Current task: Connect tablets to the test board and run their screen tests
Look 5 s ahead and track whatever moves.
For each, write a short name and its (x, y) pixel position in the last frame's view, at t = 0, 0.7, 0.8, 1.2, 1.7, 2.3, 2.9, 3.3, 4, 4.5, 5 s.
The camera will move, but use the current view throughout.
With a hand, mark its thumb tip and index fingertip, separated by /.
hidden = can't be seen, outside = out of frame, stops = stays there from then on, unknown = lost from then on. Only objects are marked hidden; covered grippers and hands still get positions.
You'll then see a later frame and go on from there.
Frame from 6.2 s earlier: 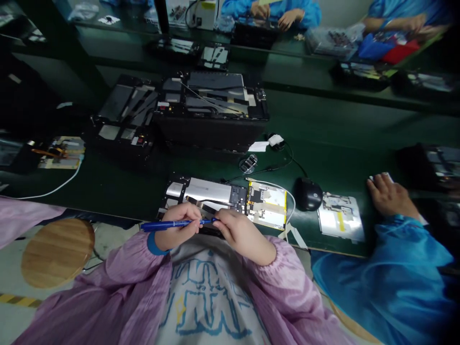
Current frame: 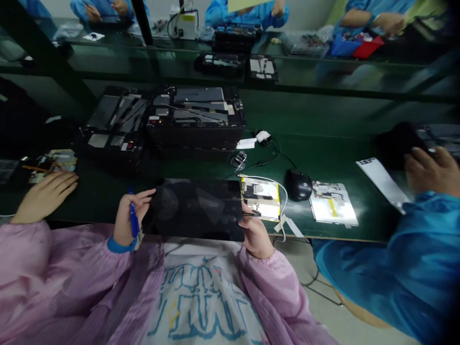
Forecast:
black tablet display assembly: (198, 208) (202, 220) (203, 221) (204, 232) (200, 212) stops
blue marker pen: (134, 218) (146, 224) (148, 222) (211, 214) (252, 206) (244, 185) (246, 176) (250, 186) (246, 185) stops
left hand: (148, 203)/(138, 207) (155, 217)/(148, 219) (157, 216)/(152, 217) (219, 218)/(215, 211) (258, 209)/(255, 206) (241, 185)/(247, 187) (244, 176)/(247, 176) (255, 190)/(253, 186) (241, 186)/(245, 182) stops
right hand: (235, 216)/(221, 203) (227, 220)/(235, 215) (227, 218)/(233, 214) (231, 216)/(234, 210) (262, 209)/(263, 206) (246, 207)/(252, 191) stops

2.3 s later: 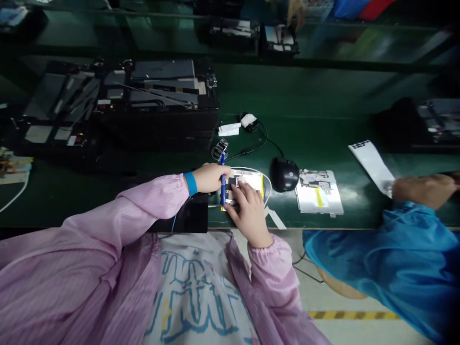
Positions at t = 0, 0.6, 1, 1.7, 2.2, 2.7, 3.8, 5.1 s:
blue marker pen: (223, 180) (224, 171) (227, 181) (225, 180) (221, 178) (221, 181) (230, 202) (218, 182)
left hand: (219, 181)/(225, 183) (221, 170)/(224, 170) (233, 186)/(230, 182) (219, 182)/(224, 177) (219, 180)/(222, 176) (220, 181)/(223, 178) (232, 202)/(231, 202) (222, 188)/(220, 188)
right hand: (225, 204)/(231, 186) (221, 200)/(228, 184) (224, 200)/(230, 190) (223, 201)/(232, 187) (223, 201)/(231, 187) (223, 201)/(231, 186) (253, 202)/(246, 188) (232, 203)/(231, 190)

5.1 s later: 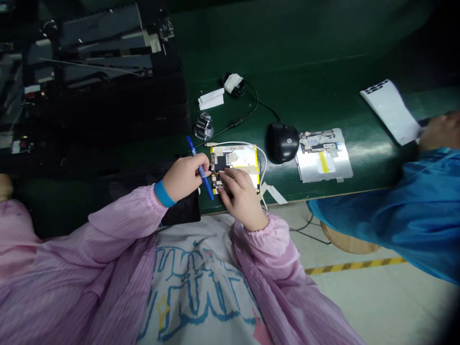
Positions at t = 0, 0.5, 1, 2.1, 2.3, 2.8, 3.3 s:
black tablet display assembly: (155, 194) (155, 194) (155, 194) (157, 201) (158, 200) (151, 202) (149, 206)
blue marker pen: (201, 168) (203, 169) (205, 169) (95, 195) (99, 191) (89, 194) (77, 200)
left hand: (206, 173)/(203, 174) (203, 174)/(207, 175) (203, 173)/(207, 175) (104, 191)/(101, 189) (106, 190)/(103, 187) (99, 188)/(94, 188) (85, 190)/(80, 194)
right hand: (221, 188)/(217, 174) (221, 189)/(217, 177) (218, 189)/(214, 174) (215, 174)/(220, 157) (214, 173)/(220, 157) (154, 242)/(150, 213) (157, 234)/(151, 210)

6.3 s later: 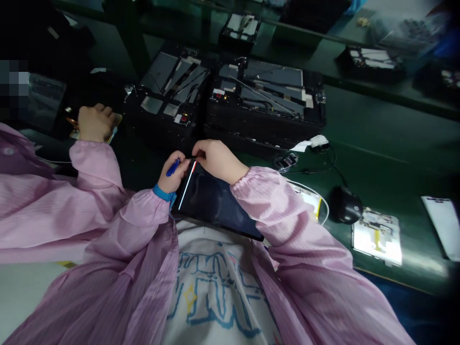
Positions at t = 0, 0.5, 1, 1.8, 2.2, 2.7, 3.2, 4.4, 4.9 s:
clear protective screen film: (219, 199) (249, 202) (325, 265) (237, 233) (361, 226) (364, 223) (303, 235) hidden hidden
right hand: (201, 156)/(191, 157) (283, 215)/(287, 212) (346, 235)/(325, 221) (219, 287)/(216, 286) (347, 175)/(366, 180) (363, 163)/(377, 164) (312, 208)/(327, 206) unknown

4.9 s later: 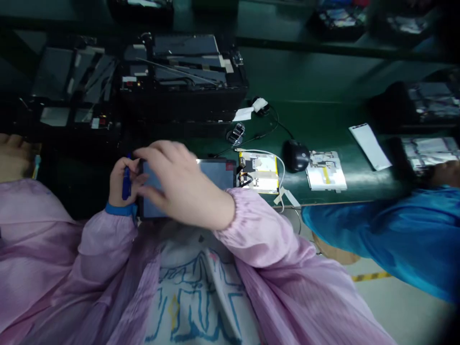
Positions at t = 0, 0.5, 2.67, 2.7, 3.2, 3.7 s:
blue marker pen: (126, 183) (126, 178) (114, 183) (113, 184) (117, 184) hidden

